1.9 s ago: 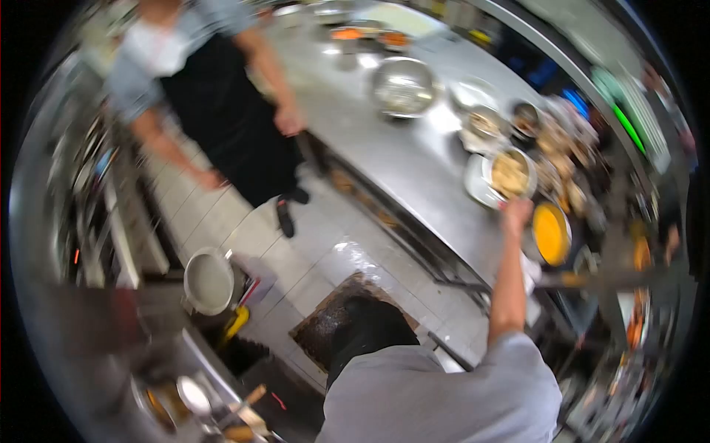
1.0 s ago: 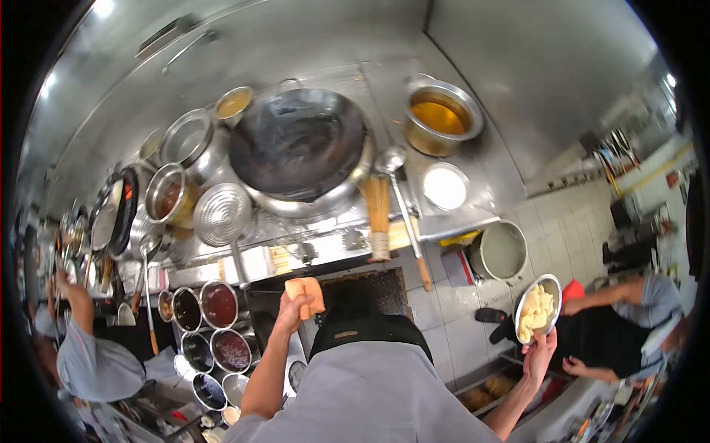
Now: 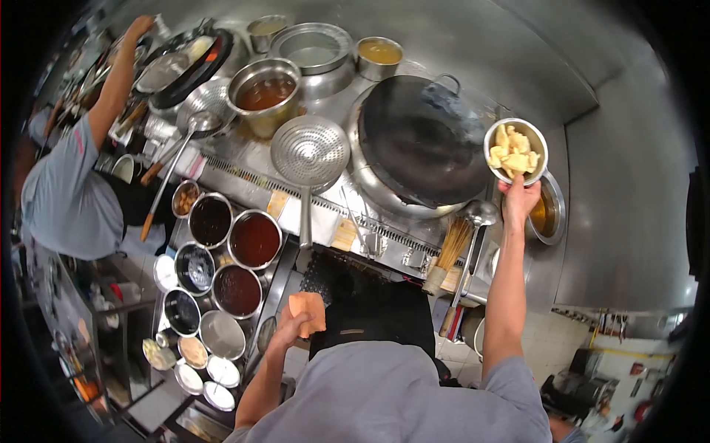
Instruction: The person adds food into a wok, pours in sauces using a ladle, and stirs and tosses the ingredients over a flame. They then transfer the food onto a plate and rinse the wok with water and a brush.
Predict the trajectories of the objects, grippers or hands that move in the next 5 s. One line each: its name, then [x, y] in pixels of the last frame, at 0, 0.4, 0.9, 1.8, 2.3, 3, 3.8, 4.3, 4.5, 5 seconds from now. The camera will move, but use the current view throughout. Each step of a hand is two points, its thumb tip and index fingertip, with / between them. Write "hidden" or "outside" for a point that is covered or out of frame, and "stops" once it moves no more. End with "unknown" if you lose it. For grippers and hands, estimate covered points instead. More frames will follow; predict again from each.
small steel bowl: [516, 152] [502, 133] [484, 145] [510, 167] [502, 402] hidden hidden hidden hidden hidden
folded orange cloth: [308, 311] [307, 324] [306, 319] [332, 306] [377, 295] [357, 362] [292, 425] [330, 437] hidden hidden
pale food chunks with sliced vegetables: [513, 152] [492, 137] [433, 146] stops
left hand: [312, 313]/[308, 296] [311, 325]/[306, 309] [309, 321]/[306, 306] [338, 308]/[337, 292] [382, 303]/[384, 292] [365, 364]/[358, 350] [296, 424]/[288, 421] [327, 434]/[327, 432] [338, 437]/[336, 436] [347, 434]/[346, 432]
right hand: [518, 168]/[520, 167] [507, 153]/[509, 155] [493, 160]/[495, 160] [515, 185]/[517, 182] [495, 418]/[501, 419] [449, 437]/[448, 437] [227, 380]/[225, 374] [145, 377]/[142, 374] [152, 363]/[148, 359] [161, 363]/[158, 359]

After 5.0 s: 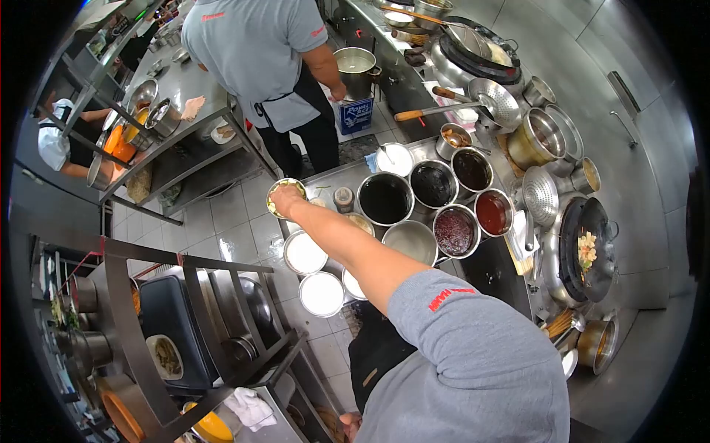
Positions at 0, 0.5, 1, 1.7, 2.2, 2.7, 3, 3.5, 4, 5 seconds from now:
small metal spoon: hidden hidden hidden hidden [467, 133] [469, 140] [474, 140] [582, 186] [597, 207] hidden
pinch of chopped scallion pieces: [283, 199] [282, 196] [409, 150] hidden hidden hidden hidden hidden hidden hidden
spoonful of fried garlic cloves: hidden hidden hidden [462, 136] [462, 136] [460, 137] [464, 134] [582, 171] hidden hidden
left hand: [358, 412]/[357, 410] [364, 413]/[364, 412] [326, 383]/[325, 380] [363, 351]/[359, 347] [380, 367]/[375, 367] [350, 372]/[347, 371] [352, 360]/[349, 362] [364, 327]/[359, 330] [358, 341]/[353, 345] [378, 332]/[375, 331]
right hand: [280, 204]/[278, 198] [281, 195]/[278, 189] [402, 161]/[403, 154] [500, 144]/[498, 138] [478, 132]/[476, 132] [484, 142]/[479, 140] [489, 147]/[484, 144] [589, 205]/[587, 203] [599, 218]/[600, 212] [533, 357]/[543, 359]

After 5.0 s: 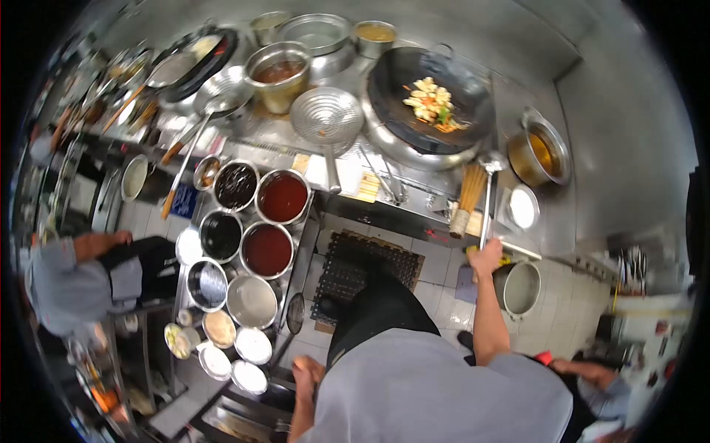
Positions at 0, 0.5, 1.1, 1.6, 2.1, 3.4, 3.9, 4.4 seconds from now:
folded orange cloth: hidden [340, 335] [355, 360] [403, 268] hidden hidden hidden hidden
long steel ladle with wooden handle: [487, 210] [508, 192] [344, 240] [351, 212] [379, 186] [334, 226] [335, 251] [353, 204]
left hand: [312, 359]/[310, 360] [346, 335]/[331, 328] [360, 357]/[346, 356] [399, 276]/[398, 260] [425, 253]/[428, 238] [466, 251]/[467, 243] [456, 244]/[454, 238] [452, 242]/[450, 237]
right hand: [472, 245]/[487, 236] [489, 242]/[492, 240] [396, 276]/[392, 267] [378, 274]/[377, 265] [396, 253]/[397, 246] [375, 257]/[368, 245] [383, 258]/[375, 247] [376, 240]/[374, 231]

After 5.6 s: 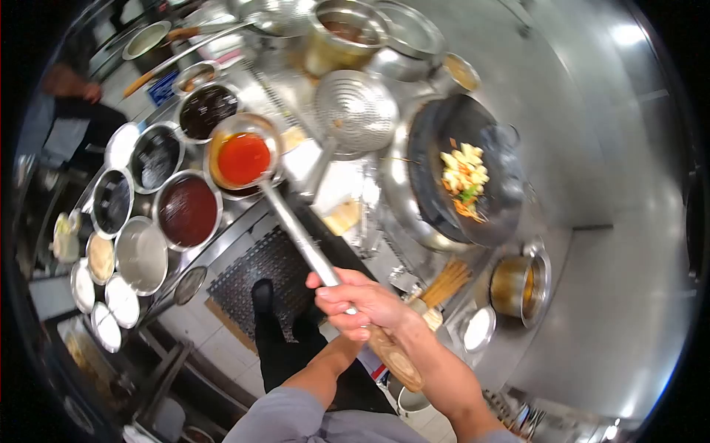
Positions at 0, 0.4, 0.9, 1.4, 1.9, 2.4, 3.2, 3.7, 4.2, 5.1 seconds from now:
long steel ladle with wooden handle: [294, 227] [397, 206] [516, 247] [509, 246] [519, 242] [395, 209] [312, 227] [470, 218] [511, 246] [520, 247]
left hand: [386, 322]/[387, 319] [386, 318]/[387, 318] [375, 310]/[378, 311] [368, 321]/[372, 317] [371, 304]/[381, 303] [384, 325]/[383, 320] [386, 324]/[384, 319] [382, 323]/[380, 317] [376, 322]/[376, 315] [375, 327]/[377, 319]
right hand: [324, 289]/[312, 284] [429, 279]/[415, 274] [519, 290]/[512, 282] [498, 279]/[497, 273] [507, 269]/[507, 265] [432, 299]/[419, 286] [338, 272]/[324, 268] [490, 286]/[473, 276] [495, 290]/[497, 282] [502, 292]/[505, 277]

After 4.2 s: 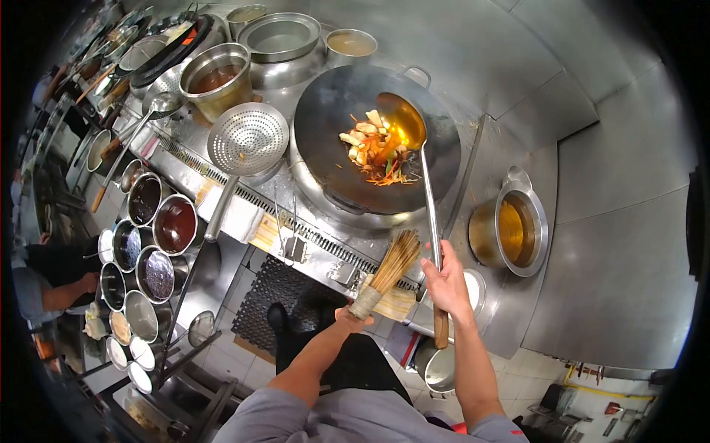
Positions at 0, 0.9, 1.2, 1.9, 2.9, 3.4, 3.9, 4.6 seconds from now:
folded orange cloth: hidden hidden hidden [230, 301] [214, 326] [200, 320] [292, 265] [339, 213]
long steel ladle with wooden handle: [429, 202] [446, 197] [440, 191] [340, 39] [292, 20] [277, 34] [444, 172] [480, 222]
pale food chunks with sliced vegetables: [375, 147] [375, 147] [375, 147] [375, 147] [375, 147] [375, 147] [375, 147] [385, 168]
left hand: [366, 315]/[367, 307] [361, 320]/[365, 311] [363, 317]/[366, 310] [233, 297]/[231, 285] [215, 324]/[219, 319] [198, 320]/[200, 306] [287, 240]/[296, 240] [345, 194]/[354, 202]
right hand: [424, 258]/[428, 248] [434, 259]/[441, 238] [425, 253]/[436, 234] [333, 49]/[336, 46] [290, 40]/[297, 42] [276, 53]/[282, 54] [441, 213]/[450, 205] [513, 287]/[518, 264]

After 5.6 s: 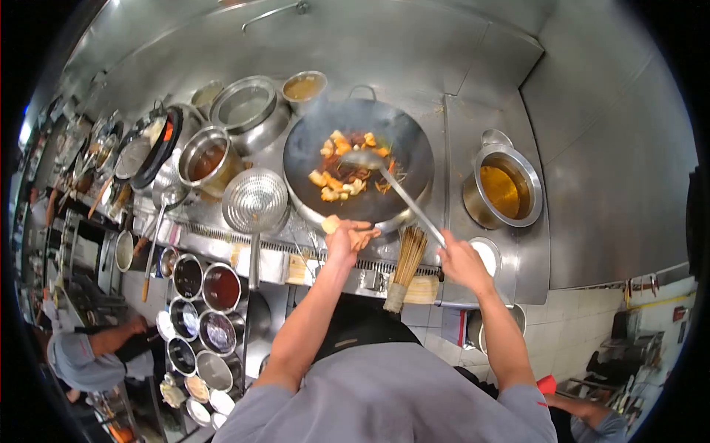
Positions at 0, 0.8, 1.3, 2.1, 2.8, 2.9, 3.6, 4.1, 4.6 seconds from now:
folded orange cloth: [347, 233] [350, 233] [340, 293] [342, 242] [338, 230] [338, 233] [289, 296] [261, 299] [261, 313]
long steel ladle with wooden handle: [408, 202] [428, 221] [428, 250] [419, 222] [426, 217] [423, 209] [291, 96] [244, 111] [231, 113]
large black wok: [357, 162] [358, 164] [351, 193] [360, 168] stops
pale food chunks with sliced vegetables: [349, 166] [366, 179] [356, 180] [358, 181] [350, 163] [348, 162] [335, 157] stops
left hand: [353, 222]/[356, 222] [354, 224]/[357, 221] [341, 271]/[349, 265] [344, 227]/[348, 225] [343, 215]/[345, 217] [343, 214]/[344, 216] [294, 294]/[289, 281] [266, 300]/[261, 285] [268, 316]/[263, 298]
right hand: [440, 247]/[443, 234] [473, 256]/[478, 247] [470, 281]/[475, 273] [430, 285]/[437, 274] [437, 271]/[442, 262] [431, 264]/[435, 254] [291, 99]/[289, 102] [245, 118]/[247, 120] [235, 131]/[241, 127]

